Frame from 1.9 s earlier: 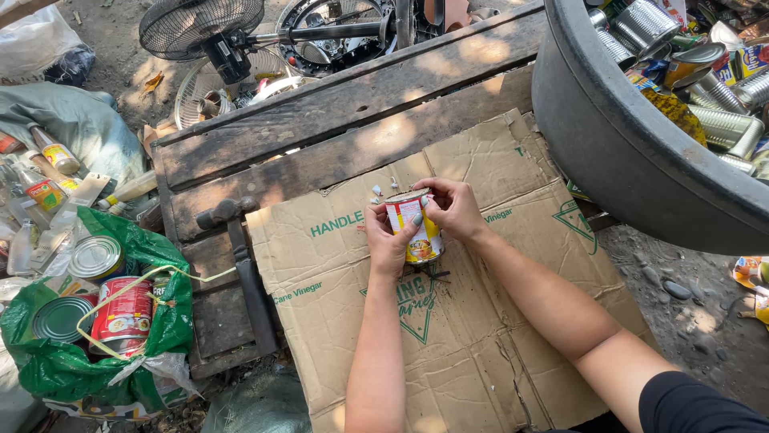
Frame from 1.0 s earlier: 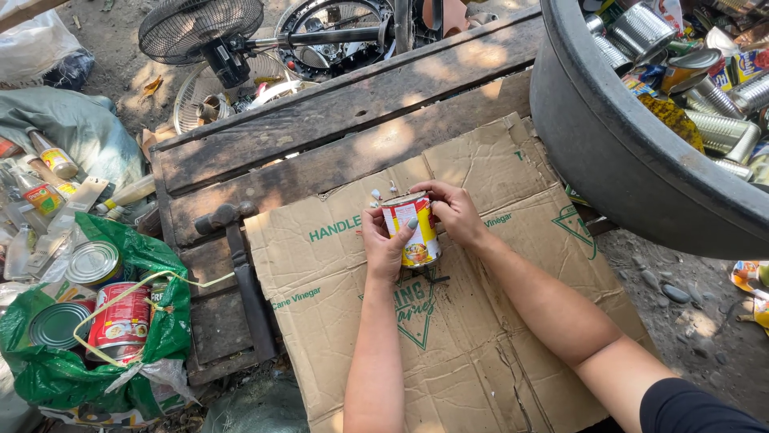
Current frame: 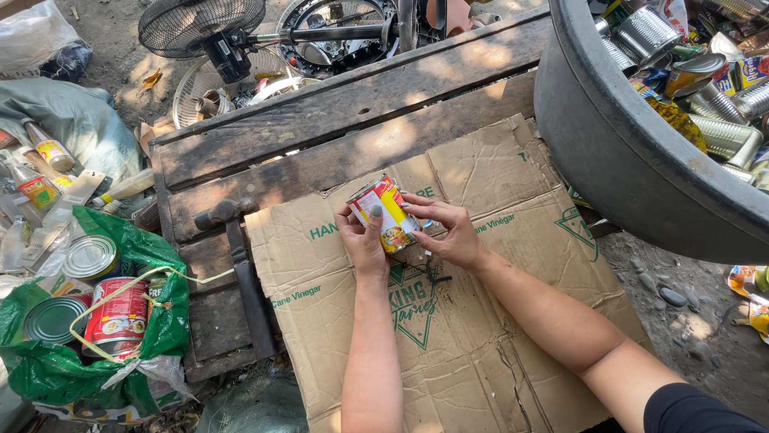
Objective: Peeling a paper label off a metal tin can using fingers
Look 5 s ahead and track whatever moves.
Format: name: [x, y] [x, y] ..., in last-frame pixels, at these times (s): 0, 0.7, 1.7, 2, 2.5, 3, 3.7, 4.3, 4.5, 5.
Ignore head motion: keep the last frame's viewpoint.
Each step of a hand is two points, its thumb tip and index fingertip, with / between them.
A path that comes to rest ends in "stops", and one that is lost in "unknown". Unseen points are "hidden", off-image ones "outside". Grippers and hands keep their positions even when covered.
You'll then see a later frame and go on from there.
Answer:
tin can with yellow, red and white paper label: [386, 215] [387, 215] [389, 216] [408, 223] [417, 229] [419, 232] [420, 231] [412, 230] [418, 238] [408, 234]
left hand: [379, 205]/[357, 202] [389, 205]/[363, 203] [392, 206]/[366, 202] [424, 223]/[385, 188] [431, 235]/[399, 191] [435, 240]/[401, 193] [435, 237]/[400, 193] [416, 226]/[402, 189] [420, 230]/[412, 191] [395, 225]/[401, 191]
right hand: [407, 234]/[403, 207] [412, 234]/[408, 216] [409, 228]/[414, 195] [420, 218]/[423, 188] [430, 213]/[428, 187] [441, 205]/[432, 192] [437, 204]/[432, 193] [432, 204]/[429, 184] [431, 212]/[427, 206] [435, 210]/[431, 210]

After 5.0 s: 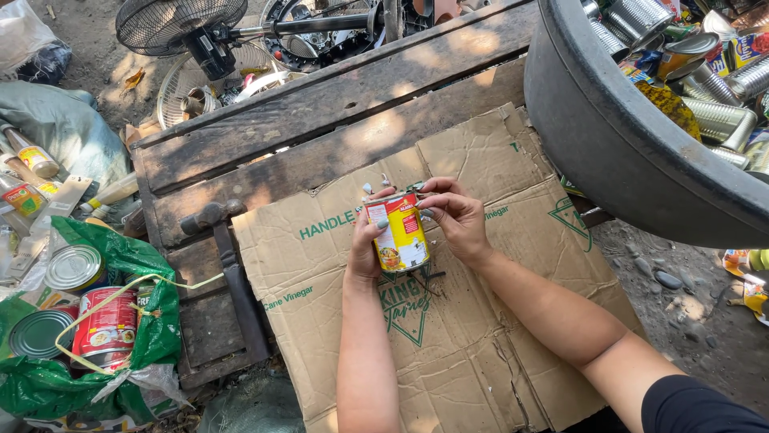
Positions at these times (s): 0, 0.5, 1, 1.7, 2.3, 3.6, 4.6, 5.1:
tin can with yellow, red and white paper label: [398, 232] [400, 226] [401, 226] [406, 229] [406, 232] [400, 227] [379, 215] [380, 214]
left hand: [384, 224]/[389, 187] [404, 224]/[381, 186] [409, 224]/[381, 188] [415, 231]/[387, 190] [413, 227]/[389, 193] [392, 213]/[380, 189] [368, 203]/[360, 183] [371, 198]/[363, 195]
right hand: [424, 207]/[420, 206] [407, 217]/[411, 198] [409, 214]/[409, 197] [409, 214]/[416, 197] [414, 220]/[414, 208] [417, 209]/[405, 187] [399, 237]/[393, 210] [407, 224]/[396, 215]

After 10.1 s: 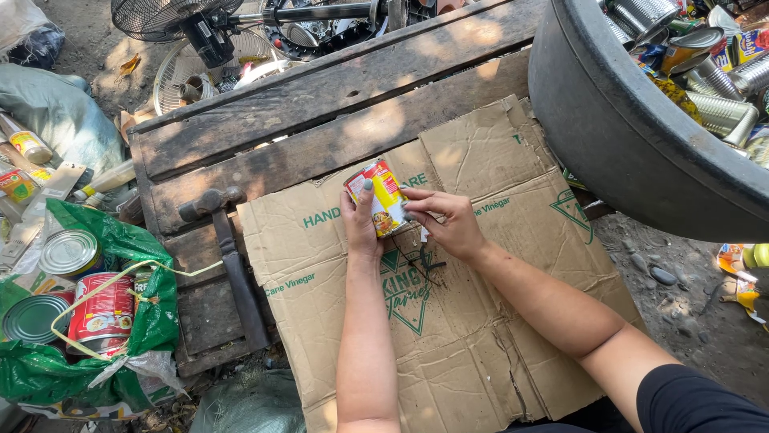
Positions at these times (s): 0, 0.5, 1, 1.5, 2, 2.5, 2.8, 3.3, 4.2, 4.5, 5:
tin can with yellow, red and white paper label: [379, 200] [382, 200] [383, 201] [387, 201] [387, 202] [377, 194] [388, 180] [404, 183] [402, 176] [393, 172] [410, 178]
left hand: [367, 183]/[362, 185] [375, 182]/[370, 186] [377, 184]/[371, 186] [377, 185]/[372, 187] [377, 184]/[373, 189] [356, 185]/[357, 181] [375, 192]/[348, 170] [412, 209]/[366, 177] [410, 203]/[363, 180] [402, 198]/[361, 184] [423, 207]/[391, 186]
right hand: [407, 211]/[403, 207] [409, 216]/[399, 223] [411, 215]/[404, 224] [404, 215]/[400, 218] [407, 217]/[407, 221] [412, 195]/[410, 192] [415, 198]/[424, 187] [439, 170]/[442, 174] [439, 166]/[440, 169] [433, 177]/[432, 180] [439, 167]/[435, 164]

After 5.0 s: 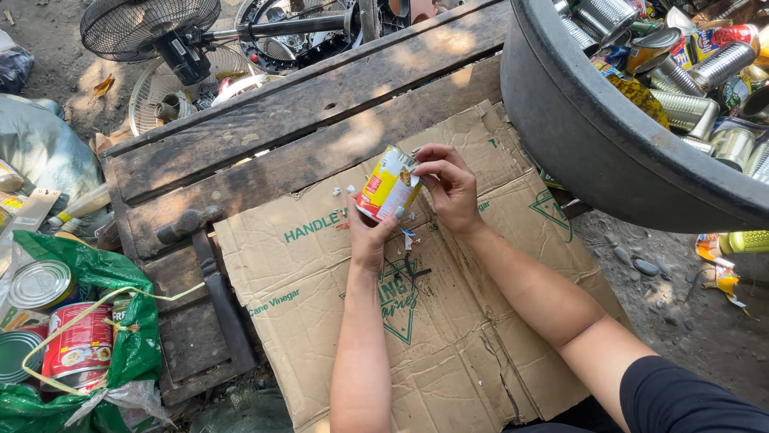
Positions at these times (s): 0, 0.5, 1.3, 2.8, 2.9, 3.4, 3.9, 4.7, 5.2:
tin can with yellow, red and white paper label: [389, 185] [378, 186] [395, 188] [388, 198] stops
left hand: [405, 213]/[372, 194] [381, 204]/[366, 198] [432, 222]/[381, 187] [413, 221]/[375, 185] [410, 221]/[373, 185] [405, 222]/[382, 193] [393, 218]/[372, 184] [406, 212]/[383, 186] [398, 209]/[375, 183]
right hand: [417, 173]/[413, 171] [408, 189]/[406, 191] [406, 190]/[418, 194] [407, 191]/[414, 194] [407, 191]/[414, 193] [405, 191]/[413, 194] [410, 189]/[415, 190] [409, 193]/[421, 197] [413, 186]/[423, 192]

